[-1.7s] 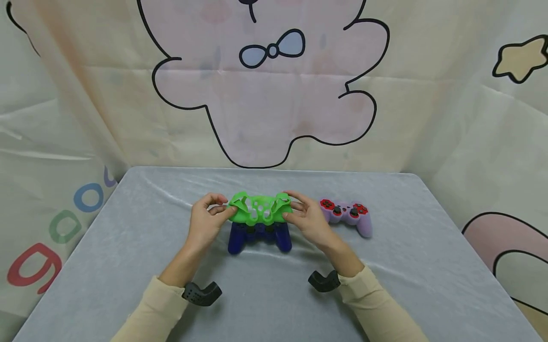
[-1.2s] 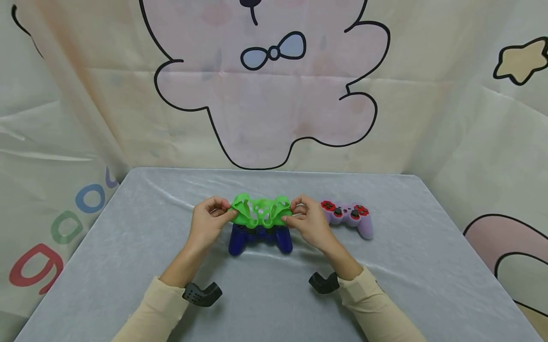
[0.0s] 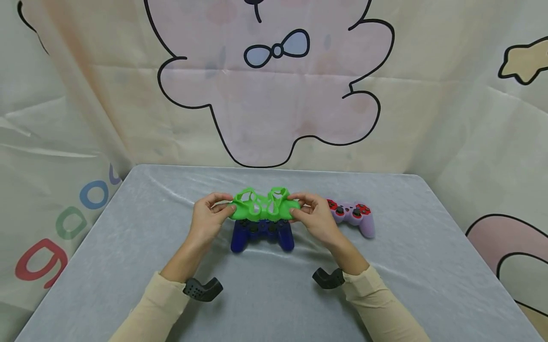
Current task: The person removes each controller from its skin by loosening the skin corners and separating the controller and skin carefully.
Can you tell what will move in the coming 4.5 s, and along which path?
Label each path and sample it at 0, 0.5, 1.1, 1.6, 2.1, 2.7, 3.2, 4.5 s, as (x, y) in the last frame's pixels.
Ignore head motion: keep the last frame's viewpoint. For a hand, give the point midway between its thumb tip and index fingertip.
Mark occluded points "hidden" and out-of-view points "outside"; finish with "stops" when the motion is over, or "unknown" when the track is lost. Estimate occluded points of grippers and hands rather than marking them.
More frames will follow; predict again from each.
green silicone controller skin: (264, 206) (264, 208) (266, 206) (266, 207) (267, 207) (266, 205) (261, 206) (235, 207)
left hand: (238, 204) (238, 206) (241, 204) (241, 203) (245, 205) (246, 202) (241, 199) (209, 204)
right hand: (292, 207) (290, 205) (294, 201) (294, 201) (293, 202) (298, 193) (290, 199) (268, 207)

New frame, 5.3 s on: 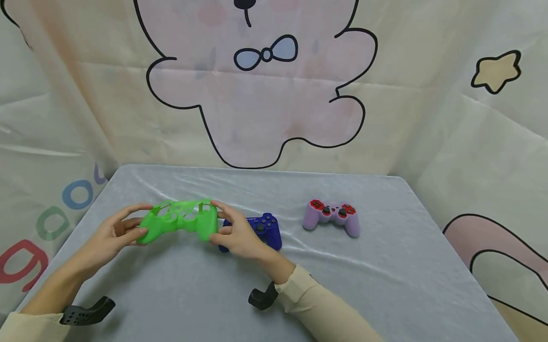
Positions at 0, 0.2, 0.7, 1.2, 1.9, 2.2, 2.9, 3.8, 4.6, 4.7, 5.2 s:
green silicone controller skin: (179, 218) (171, 223) (151, 232) (143, 234) (139, 241) (141, 241) (132, 244) stops
left hand: (152, 219) (140, 222) (121, 229) (112, 231) (113, 237) (114, 237) (105, 229) (177, 220) (222, 227) (225, 228) (230, 230)
right hand: (212, 219) (202, 224) (182, 236) (174, 238) (168, 243) (168, 243) (183, 250) (265, 222) (281, 225) (281, 225) (277, 228)

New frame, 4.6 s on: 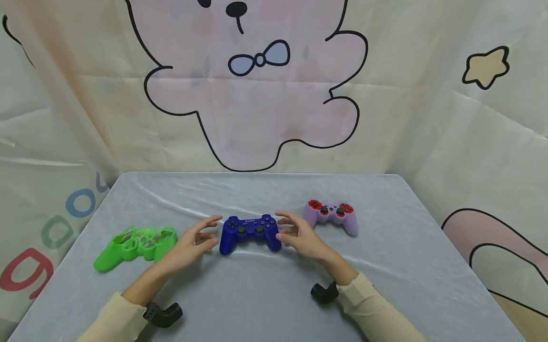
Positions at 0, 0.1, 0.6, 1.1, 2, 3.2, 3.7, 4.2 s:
dark blue game controller: (250, 230) (250, 230) (250, 230) (246, 229) (212, 237) (205, 242) stops
left hand: (222, 229) (224, 230) (230, 232) (226, 231) (193, 239) (186, 244) (187, 244) (182, 238)
right hand: (280, 225) (280, 226) (276, 229) (271, 228) (239, 238) (231, 243) stops

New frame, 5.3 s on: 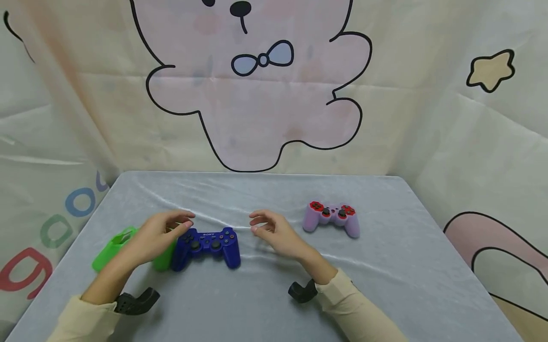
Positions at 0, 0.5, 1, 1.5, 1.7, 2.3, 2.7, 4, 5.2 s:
red controller in lilac skin: (332, 216) (332, 216) (332, 216) (332, 216) (332, 216) (332, 216) (326, 213) (283, 208) (289, 221)
left hand: (197, 221) (214, 213) (245, 206) (272, 204) (278, 207) (282, 214) (285, 218) (276, 210) (294, 227)
right hand: (254, 224) (264, 216) (285, 203) (303, 197) (315, 192) (352, 203) (352, 206) (314, 204) (317, 227)

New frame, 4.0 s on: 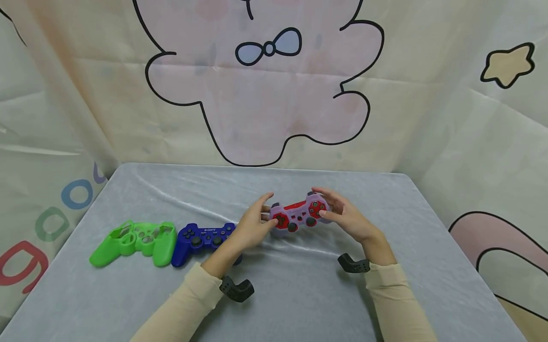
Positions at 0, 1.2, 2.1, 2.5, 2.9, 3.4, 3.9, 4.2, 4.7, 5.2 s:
red controller in lilac skin: (300, 214) (306, 229) (312, 233) (312, 232) (311, 231) (312, 228) (314, 222) (311, 221) (308, 218) (307, 215)
left hand: (280, 207) (298, 225) (300, 243) (299, 246) (293, 246) (291, 243) (292, 236) (289, 236) (283, 232) (283, 221)
right hand: (320, 202) (321, 225) (322, 236) (322, 237) (321, 237) (320, 235) (322, 234) (322, 231) (323, 225) (317, 213)

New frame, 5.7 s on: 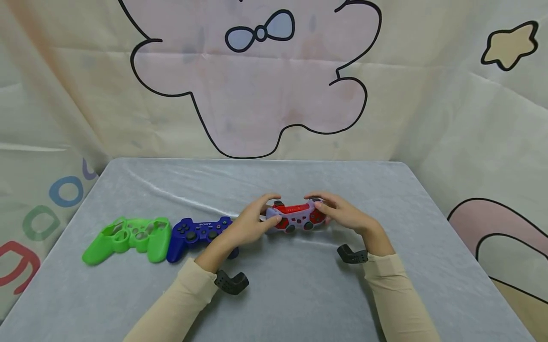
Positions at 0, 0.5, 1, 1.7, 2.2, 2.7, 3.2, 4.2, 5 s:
red controller in lilac skin: (295, 215) (297, 220) (299, 226) (301, 231) (299, 229) (297, 227) (297, 222) (292, 212) (291, 208)
left hand: (285, 207) (286, 208) (289, 212) (291, 217) (288, 217) (286, 217) (284, 212) (278, 202) (274, 207)
right hand: (313, 202) (316, 208) (316, 217) (323, 227) (327, 226) (326, 223) (326, 220) (321, 210) (311, 207)

